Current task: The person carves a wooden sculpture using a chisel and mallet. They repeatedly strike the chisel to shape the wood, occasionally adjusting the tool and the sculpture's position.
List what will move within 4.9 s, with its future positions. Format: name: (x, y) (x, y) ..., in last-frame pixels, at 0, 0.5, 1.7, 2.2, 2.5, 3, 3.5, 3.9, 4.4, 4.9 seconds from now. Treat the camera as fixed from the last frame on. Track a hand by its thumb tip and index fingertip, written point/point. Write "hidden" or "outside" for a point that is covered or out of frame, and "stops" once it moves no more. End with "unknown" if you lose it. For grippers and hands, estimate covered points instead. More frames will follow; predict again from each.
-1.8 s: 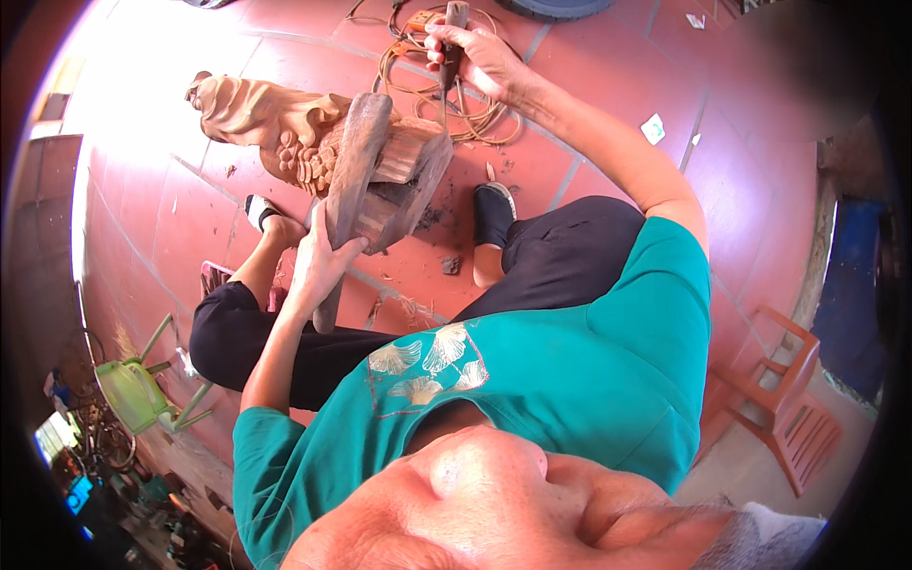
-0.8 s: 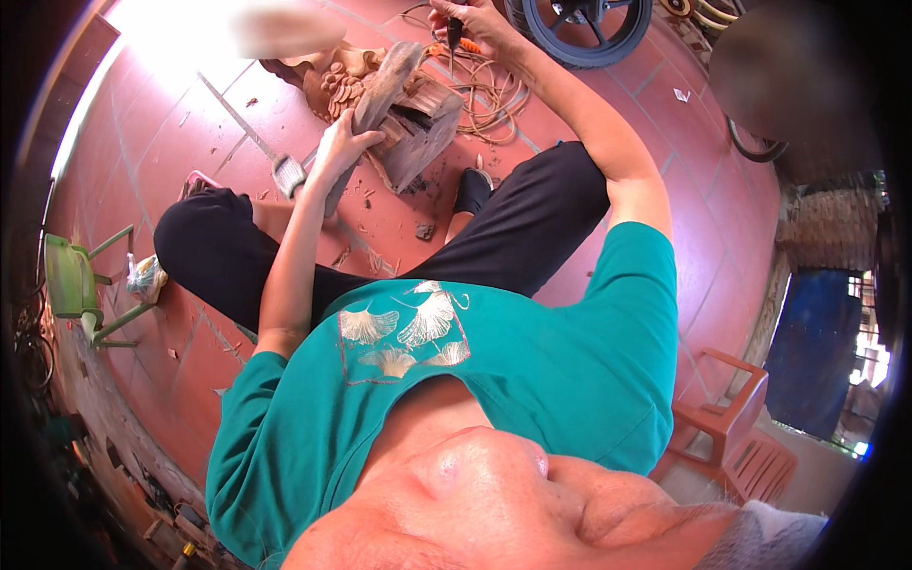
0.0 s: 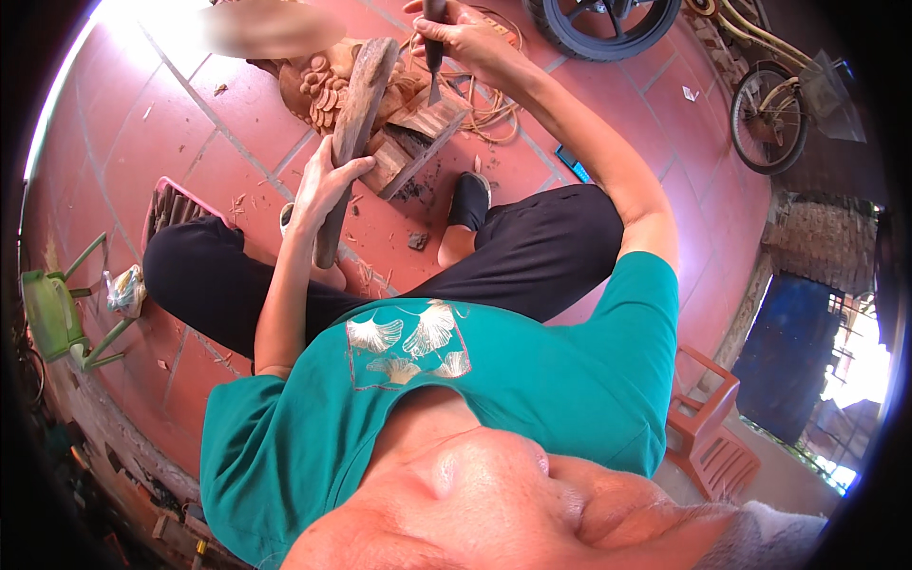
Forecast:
long wooden mallet stick: (349, 145) (321, 131) (264, 93) (266, 98) (285, 103) (276, 103) (279, 98) (286, 96) (294, 106) (289, 107)
chisel with dark handle: (433, 48) (412, 51) (415, 53) (416, 56) (417, 64) (415, 63) (427, 63) (415, 53) (414, 58) (422, 62)
left hand: (371, 158)/(351, 147) (341, 140)/(334, 140) (294, 63)/(274, 23) (299, 57)/(279, 18) (315, 71)/(301, 32) (304, 67)/(290, 30) (309, 68)/(297, 35) (310, 66)/(296, 29) (319, 79)/(307, 36) (320, 84)/(307, 42)
right hand: (410, 24)/(403, 13) (383, 38)/(377, 20) (389, 47)/(386, 33) (387, 48)/(384, 33) (389, 55)/(387, 45) (388, 55)/(386, 44) (399, 51)/(397, 49) (389, 42)/(389, 33) (386, 48)/(389, 37) (398, 54)/(396, 47)

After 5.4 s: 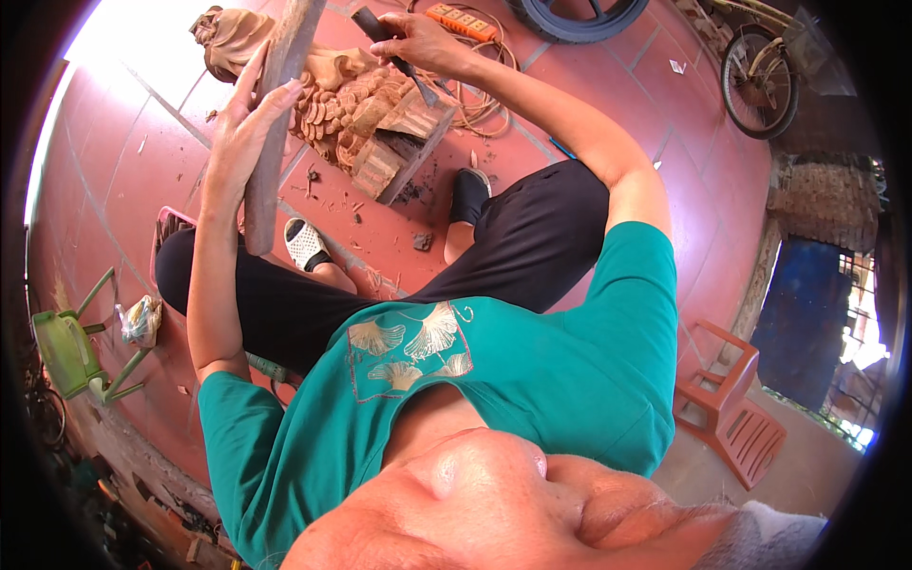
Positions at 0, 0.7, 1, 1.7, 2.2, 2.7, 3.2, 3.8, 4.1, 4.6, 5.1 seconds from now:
long wooden mallet stick: (274, 114) (290, 124) (270, 118) (278, 120) (266, 117) (264, 107) (260, 101) (264, 108) (260, 105) (261, 103) (271, 105)
left hand: (298, 87)/(277, 50) (311, 102)/(292, 60) (288, 86)/(269, 49) (298, 92)/(279, 55) (287, 86)/(266, 50) (283, 84)/(259, 48) (281, 77)/(254, 47) (281, 73)/(261, 41) (285, 80)/(256, 40) (294, 87)/(261, 41) (299, 90)/(272, 52)

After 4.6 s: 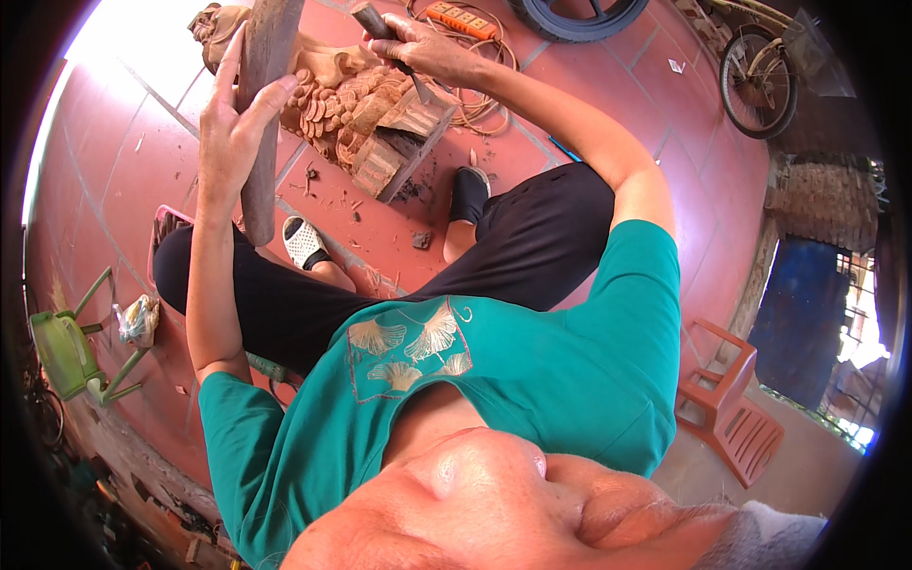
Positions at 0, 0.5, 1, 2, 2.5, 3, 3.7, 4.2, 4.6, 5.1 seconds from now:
long wooden mallet stick: (261, 100) (271, 102) (290, 117) (285, 108) (299, 118) (272, 112) (283, 97) (277, 84) outside (426, 16)
chisel with dark handle: (399, 57) (393, 55) (397, 66) (396, 57) (402, 62) (420, 46) (414, 50) (465, 52) (458, 59) (474, 72)
left hand: (295, 84)/(261, 38) (300, 87)/(272, 49) (307, 99)/(283, 56) (307, 95)/(276, 40) (321, 108)/(297, 64) (296, 79)/(276, 42) (312, 100)/(276, 36) (311, 51)/(324, 24) (389, 31)/outside (430, 70)/outside
right hand: (367, 48)/(363, 44) (364, 50)/(362, 48) (368, 56)/(370, 58) (367, 49)/(362, 45) (376, 53)/(373, 52) (392, 25)/(391, 23) (397, 57)/(396, 49) (446, 64)/(444, 59) (444, 57)/(452, 57) (454, 68)/(466, 70)

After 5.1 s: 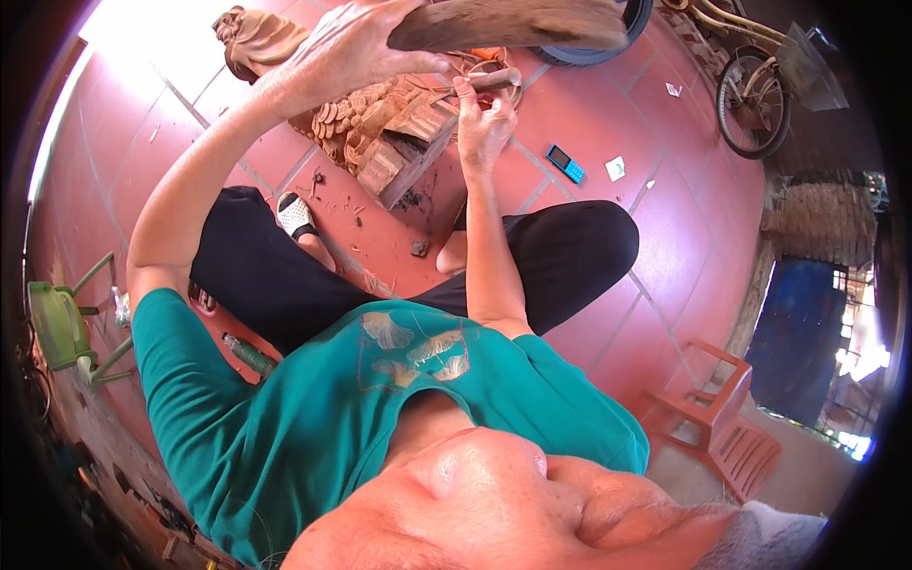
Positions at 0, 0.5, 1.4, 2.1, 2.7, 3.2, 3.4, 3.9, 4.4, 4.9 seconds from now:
long wooden mallet stick: (435, 28) (435, 58) (422, 43) (380, 18) (391, 40) (389, 50) (390, 49) stops
chisel with dark handle: (476, 84) (466, 102) (477, 91) (462, 76) (446, 72) (436, 76) (441, 76) stops
left hand: (435, 75)/(417, 11) (444, 89)/(443, 19) (428, 76)/(415, 18) (413, 41)/(387, 32) (406, 74)/(373, 38) (402, 84)/(369, 49) (402, 82)/(370, 50) (413, 83)/(376, 52) (410, 85)/(373, 50) (400, 80)/(376, 39)
right hand: (458, 79)/(469, 82) (467, 87)/(475, 90) (465, 84)/(476, 85) (440, 76)/(453, 75) (427, 65)/(442, 69) (418, 73)/(432, 71) (427, 76)/(435, 68) (429, 69)/(444, 62) (429, 67)/(440, 64) (426, 79)/(437, 67)

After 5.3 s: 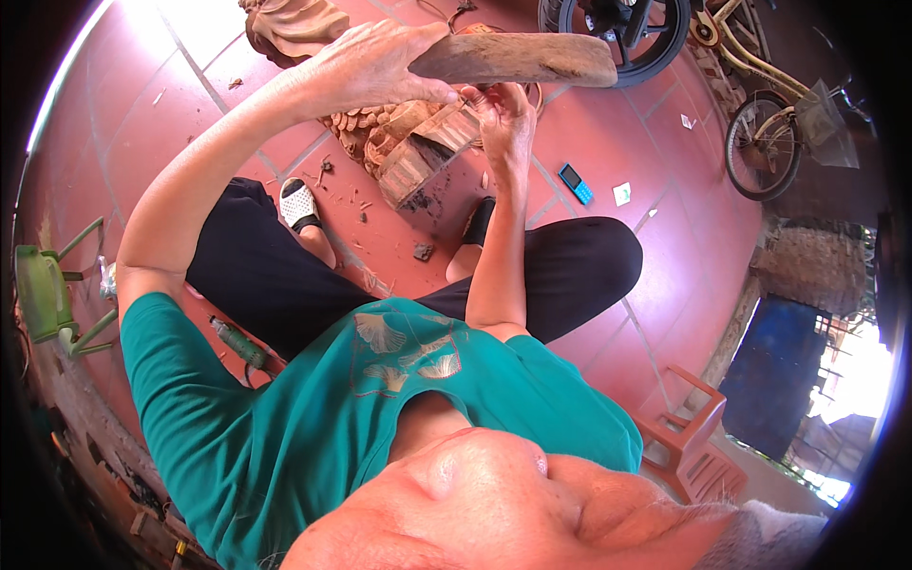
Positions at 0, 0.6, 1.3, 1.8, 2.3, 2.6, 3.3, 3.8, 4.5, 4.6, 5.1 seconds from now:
chisel with dark handle: (482, 91) (481, 91) (477, 85) (484, 86) (481, 78) stops
left hand: (452, 94)/(420, 49) (457, 91)/(430, 41) (458, 84)/(432, 32) (465, 79)/(422, 39) (464, 82)/(420, 45) stops
right hand: (468, 94)/(476, 80) (472, 94)/(478, 75) (464, 86)/(475, 71) (465, 74)/(475, 71) stops

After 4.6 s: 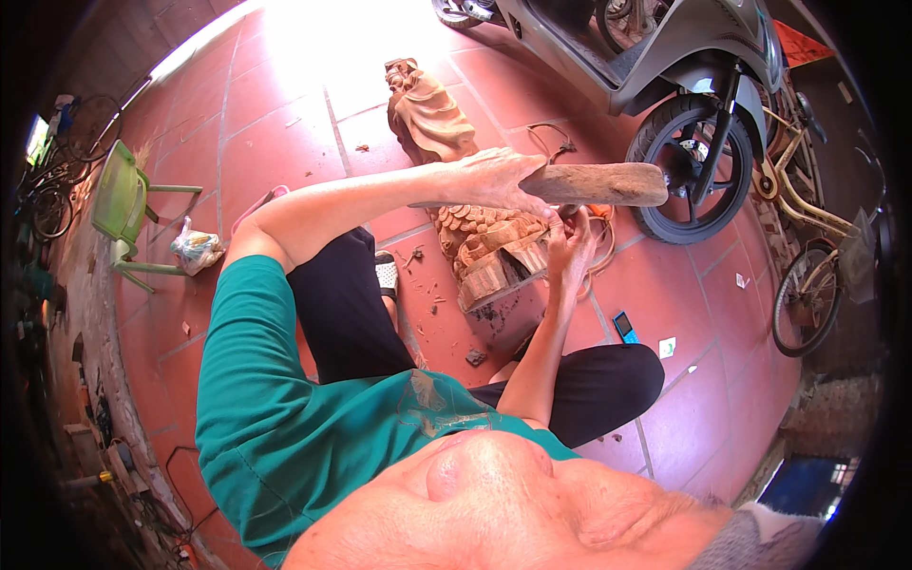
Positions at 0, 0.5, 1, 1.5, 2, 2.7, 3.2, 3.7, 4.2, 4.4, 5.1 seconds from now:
long wooden mallet stick: (544, 184) (544, 184) (543, 186) (543, 185) (542, 185) (544, 186) (543, 185) (540, 179) (545, 168) (530, 151) (542, 161)
left hand: (550, 219)/(526, 178) (549, 219)/(522, 180) (548, 220)/(525, 178) (549, 220)/(525, 178) (548, 220)/(526, 178) (548, 221)/(526, 178) (548, 221)/(520, 181) (538, 214)/(527, 172) (552, 205)/(551, 156) (560, 187)/(555, 139) (564, 201)/(569, 137)

